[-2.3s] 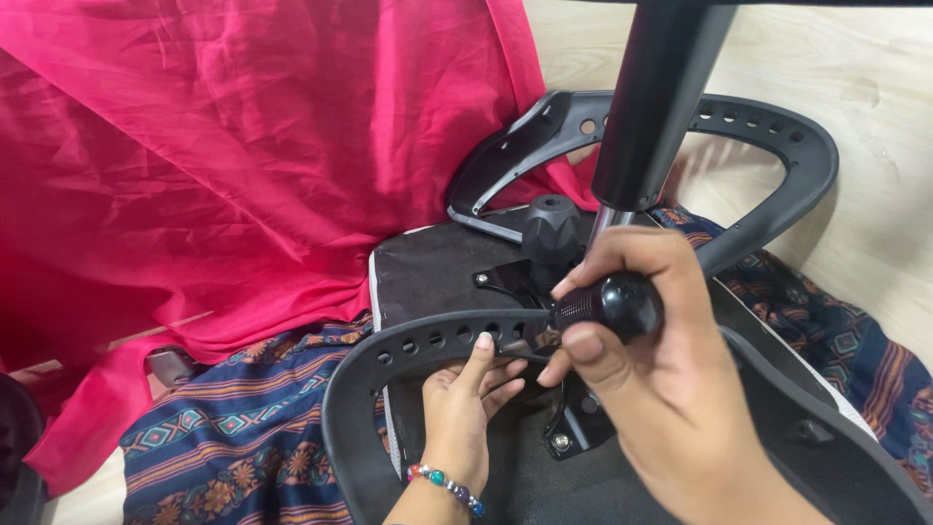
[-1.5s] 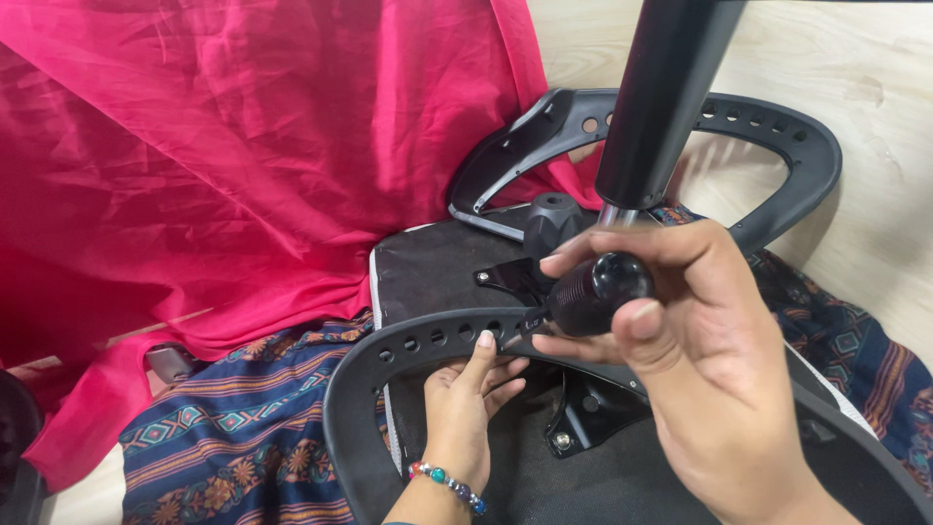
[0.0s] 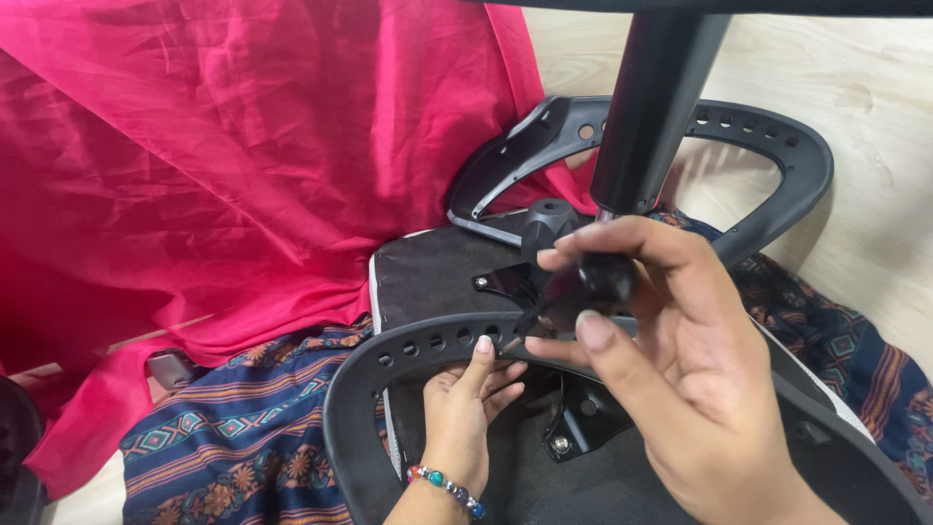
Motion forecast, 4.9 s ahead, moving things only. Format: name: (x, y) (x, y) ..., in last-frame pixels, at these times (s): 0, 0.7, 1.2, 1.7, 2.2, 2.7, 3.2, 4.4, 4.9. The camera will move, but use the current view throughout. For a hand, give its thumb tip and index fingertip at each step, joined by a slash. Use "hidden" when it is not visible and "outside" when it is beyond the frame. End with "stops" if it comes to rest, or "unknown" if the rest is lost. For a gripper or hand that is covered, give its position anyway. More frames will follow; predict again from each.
black-handled screwdriver: (566, 302) (641, 371) (686, 373) (719, 388) (815, 424) (817, 430) (812, 418) (702, 413) (756, 378)
small metal screw: hidden (509, 353) (508, 354) (528, 350) (589, 371) (598, 378) hidden hidden hidden
left hand: (484, 339)/(505, 354) (497, 341)/(507, 351) (490, 341)/(506, 352) (495, 341)/(511, 364) (553, 355)/(584, 397) (590, 377)/(600, 384) (567, 372)/(577, 387) (612, 389)/(583, 363) (589, 392)/(585, 407)
right hand: (589, 336)/(600, 247) (549, 360)/(565, 349) (623, 340)/(621, 345) (674, 351)/(666, 352) (762, 381)/(753, 386) (756, 382)/(747, 391) (763, 369)/(747, 379) (628, 397)/(603, 393) (710, 357)/(695, 359)

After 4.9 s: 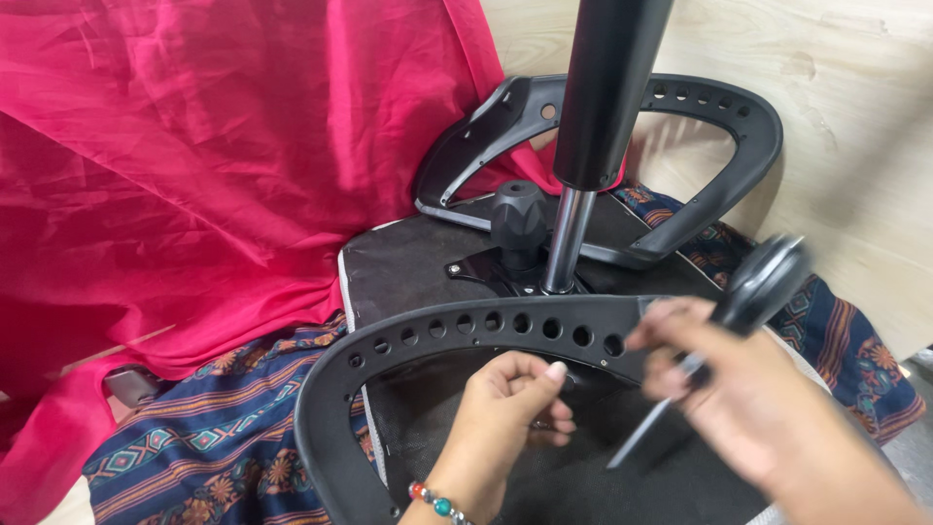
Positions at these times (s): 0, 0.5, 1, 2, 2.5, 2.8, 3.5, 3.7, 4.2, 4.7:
black-handled screwdriver: (714, 338) (781, 281) (721, 289) (753, 241) (693, 270) (695, 290) (778, 329) (770, 355) (768, 368) (751, 364)
left hand: (558, 368)/(555, 384) (485, 352)/(484, 366) (470, 340)/(489, 352) (457, 337)/(481, 351) (450, 336)/(482, 349) (448, 340)/(507, 350) (574, 350)/(603, 374) stops
right hand: (671, 322)/(658, 326) (723, 281)/(736, 288) (692, 311)/(726, 314) (710, 245)/(731, 254) (655, 237)/(660, 269) (712, 242)/(663, 291) (700, 339)/(716, 312) (689, 358)/(715, 331) (683, 372)/(713, 343) (669, 369)/(694, 341)

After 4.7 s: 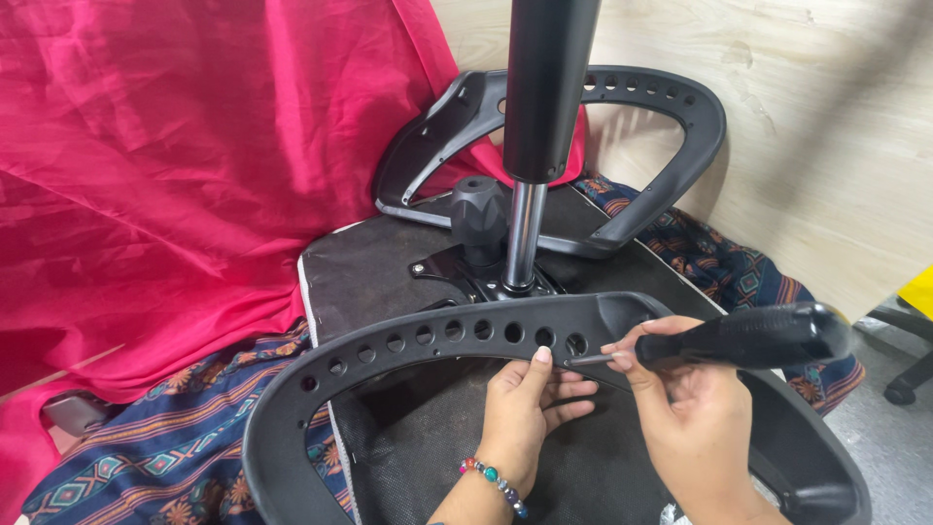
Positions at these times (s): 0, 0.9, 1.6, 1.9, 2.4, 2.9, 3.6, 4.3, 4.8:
black-handled screwdriver: (700, 346) (674, 318) (669, 318) (679, 331) (692, 348) (655, 292) (670, 319) (660, 309) (677, 330)
right hand: (624, 357)/(646, 327) (603, 329)/(623, 324) (603, 355)/(619, 331) (618, 370)/(619, 344) (641, 384)/(626, 359) (611, 339)/(617, 303) (616, 337)/(630, 325) (632, 338)/(635, 308) (657, 358)/(663, 300)

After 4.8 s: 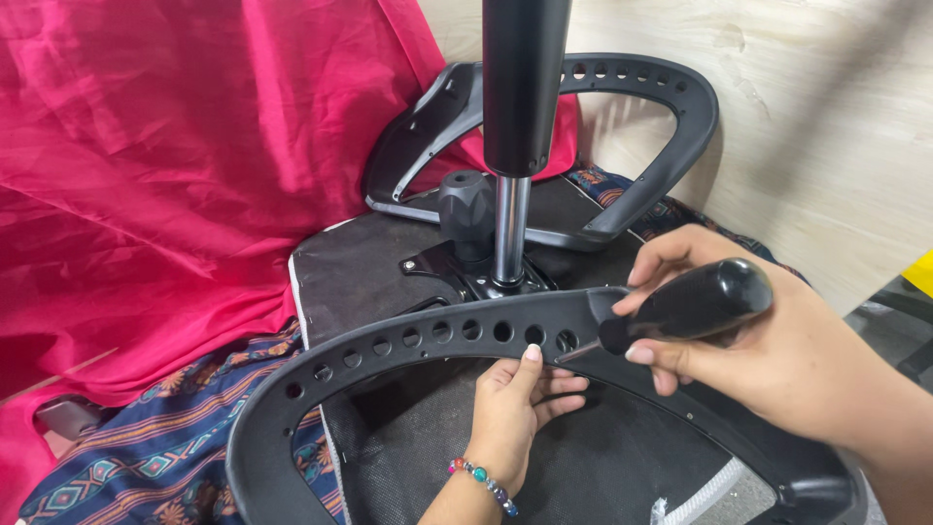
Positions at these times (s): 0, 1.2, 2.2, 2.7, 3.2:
black-handled screwdriver: (656, 319) (659, 299) (656, 299) (651, 300) (642, 299)
right hand: (636, 348)/(642, 290) (708, 295)/(704, 242) (729, 283)/(701, 219) (731, 269)/(702, 224) (718, 279)/(706, 216)

